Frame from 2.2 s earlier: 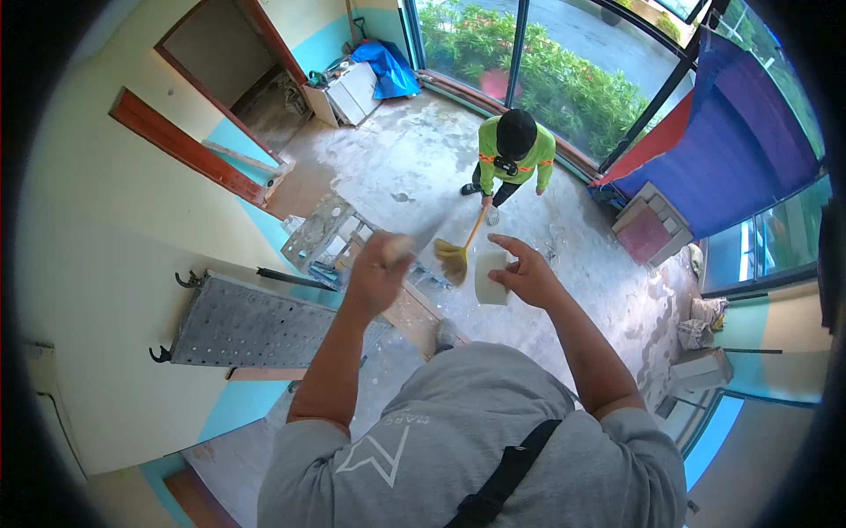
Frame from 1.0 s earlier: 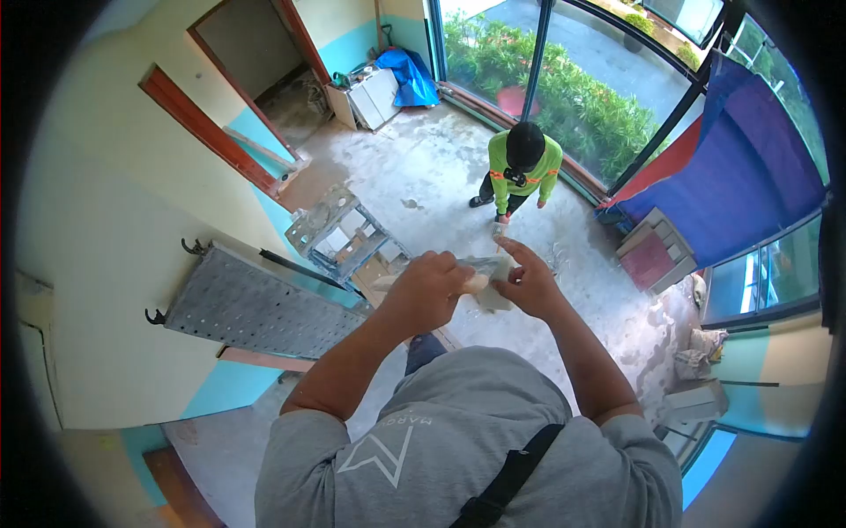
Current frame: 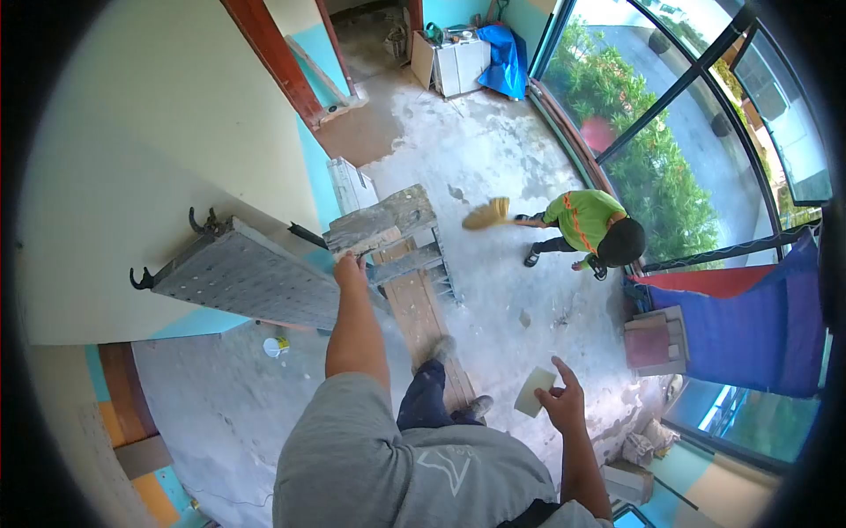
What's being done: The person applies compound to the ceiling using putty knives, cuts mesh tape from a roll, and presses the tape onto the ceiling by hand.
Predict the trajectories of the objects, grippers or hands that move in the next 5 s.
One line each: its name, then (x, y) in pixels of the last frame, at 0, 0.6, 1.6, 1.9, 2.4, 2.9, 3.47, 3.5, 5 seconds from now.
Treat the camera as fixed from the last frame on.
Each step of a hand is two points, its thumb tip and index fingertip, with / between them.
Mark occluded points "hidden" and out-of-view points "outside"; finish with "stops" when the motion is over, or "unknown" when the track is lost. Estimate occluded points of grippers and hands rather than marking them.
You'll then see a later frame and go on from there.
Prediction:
roll of white mesh tape: (534, 392) (523, 350) (501, 342) (487, 323) (345, 230) (344, 237) stops
left hand: (363, 258)/(351, 257) (450, 282)/(449, 276) (496, 366)/(505, 317) (481, 345)/(485, 302) (359, 241)/(353, 221) (473, 263)/(461, 228) unknown
right hand: (539, 394)/(556, 361) (533, 349)/(548, 328) (520, 335)/(535, 305) (510, 329)/(524, 296) (546, 356)/(548, 351) (583, 381)/(576, 365) unknown

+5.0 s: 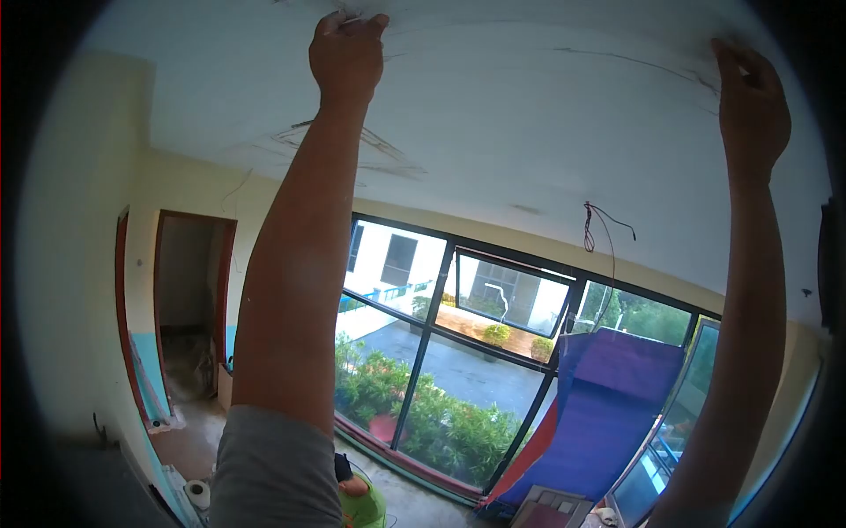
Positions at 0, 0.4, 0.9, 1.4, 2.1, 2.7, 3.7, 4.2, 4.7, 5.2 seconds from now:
strip of mesh tape: (549, 29) (552, 31) (557, 26) (550, 27) (372, 33) outside outside (299, 13) (549, 35) (565, 21)
left hand: (384, 21)/(356, 19) (378, 17)/(350, 16) (378, 18)/(347, 19) (377, 23)/(345, 19) (221, 3)/outside unknown
right hand: (715, 45)/(731, 42) (711, 43)/(734, 44) (712, 43)/(741, 56) (712, 42)/(732, 52) (533, 91)/(549, 91) (365, 44)/(369, 52) (360, 39)/(368, 48) (446, 52)/(454, 61) (710, 65)/(715, 72) (729, 50)/(744, 54)

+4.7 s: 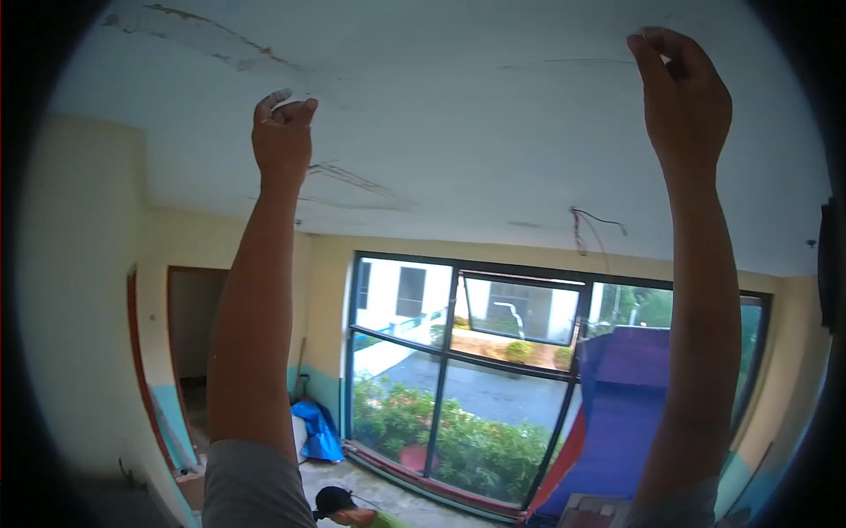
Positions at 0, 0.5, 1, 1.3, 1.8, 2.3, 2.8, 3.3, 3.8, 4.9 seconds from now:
strip of mesh tape: (469, 63) (481, 44) (467, 49) (465, 49) (470, 45) (424, 55) (457, 49) (443, 61) (448, 51) hidden
left hand: (309, 102)/(287, 96) (321, 80)/(290, 79) (321, 72)/(290, 75) (326, 73)/(292, 77) (325, 70)/(290, 78) (325, 76)/(313, 69) (372, 73)/(364, 48) (325, 93)/(317, 82) (321, 90)/(310, 82) outside
right hand: (629, 42)/(642, 46) (648, 17)/(667, 15) (632, 11)/(655, 8) (630, 10)/(656, 9) (632, 11)/(652, 7) (533, 40)/(541, 12) (555, 30)/outside (573, 40)/(585, 16) (579, 62)/(591, 37) outside

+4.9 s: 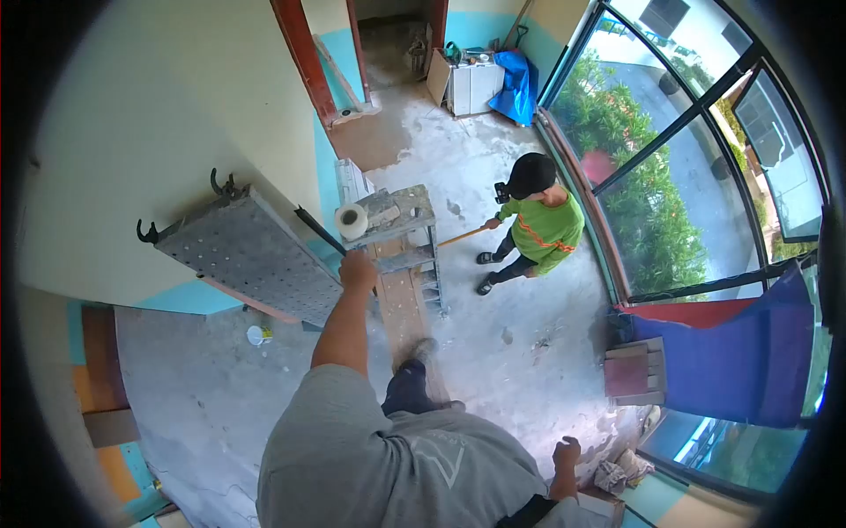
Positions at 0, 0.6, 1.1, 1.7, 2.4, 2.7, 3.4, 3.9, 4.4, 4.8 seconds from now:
roll of white mesh tape: (350, 219) (351, 217) (383, 226) (381, 508) hidden hidden hidden hidden hidden (223, 285)
left hand: (368, 262)/(364, 252) (362, 230)/(360, 216) (387, 241)/(381, 221) outside unknown
right hand: (561, 444)/(566, 437) (532, 441)/(537, 450) (524, 395)/(526, 396) (568, 385)/(570, 325) unknown

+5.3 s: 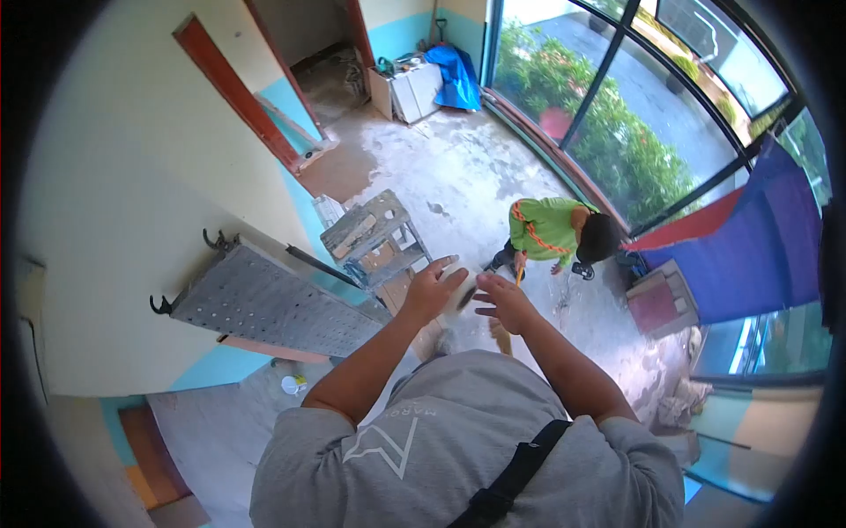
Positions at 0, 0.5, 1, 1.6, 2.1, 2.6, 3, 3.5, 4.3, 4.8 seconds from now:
wide putty knife with wooden handle: (350, 234) (350, 234) (350, 234) (357, 225) (358, 226) (436, 251) (552, 284) (578, 305) (544, 294) (406, 291)
roll of white mesh tape: (457, 292) (494, 321) (479, 307) (499, 346) (509, 346) (544, 285) (576, 301) (597, 332) (593, 344) (550, 351)
left hand: (464, 274)/(455, 261) (486, 299)/(481, 294) (475, 283)/(468, 276) (362, 243)/(352, 226) (355, 239)/(353, 234) (430, 258)/(429, 249) (512, 282)/(541, 273) (538, 304)/(562, 296) (514, 308)/(527, 294) (404, 306)/(397, 302)
right hand: (484, 275)/(474, 279) (495, 303)/(499, 292) (488, 286)/(491, 272) (502, 325)/(502, 313) (509, 325)/(517, 310) (547, 278)/(559, 251) (578, 305)/(593, 265) (601, 336)/(617, 295) (593, 355)/(614, 310) (556, 352)/(565, 315)

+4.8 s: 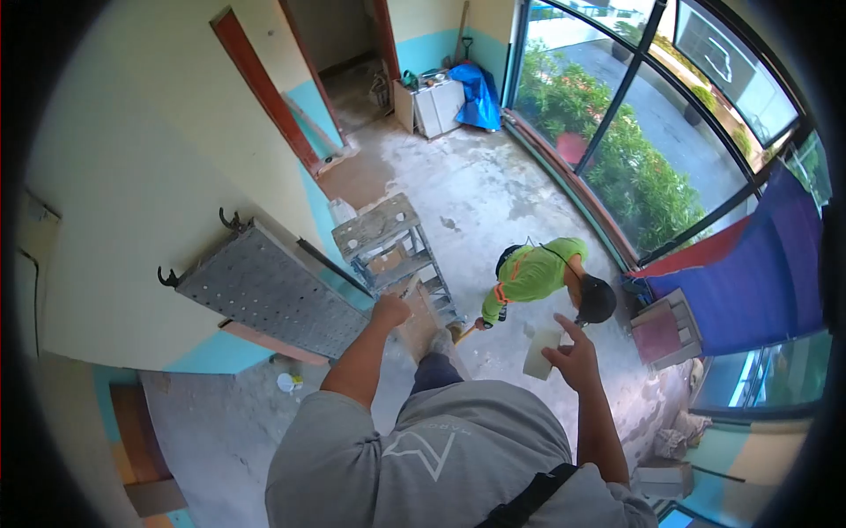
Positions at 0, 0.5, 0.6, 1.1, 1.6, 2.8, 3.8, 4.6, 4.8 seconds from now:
wide putty knife with wooden handle: (407, 289) (355, 222) (358, 214) (370, 221) stops
roll of white mesh tape: (542, 354) (499, 321) (500, 320) (490, 301) (469, 272) (352, 225) (284, 267) stops
left hand: (404, 303)/(398, 299) (360, 240)/(358, 238) (359, 227)/(356, 222) (428, 248)/(428, 243) (462, 252)/(462, 250) (366, 232)/(361, 221) unknown
right hand: (547, 352)/(558, 317) (498, 311)/(509, 284) (497, 309)/(509, 285) (484, 290)/(500, 264) (462, 267)/(477, 234) (476, 281)/(475, 273) unknown

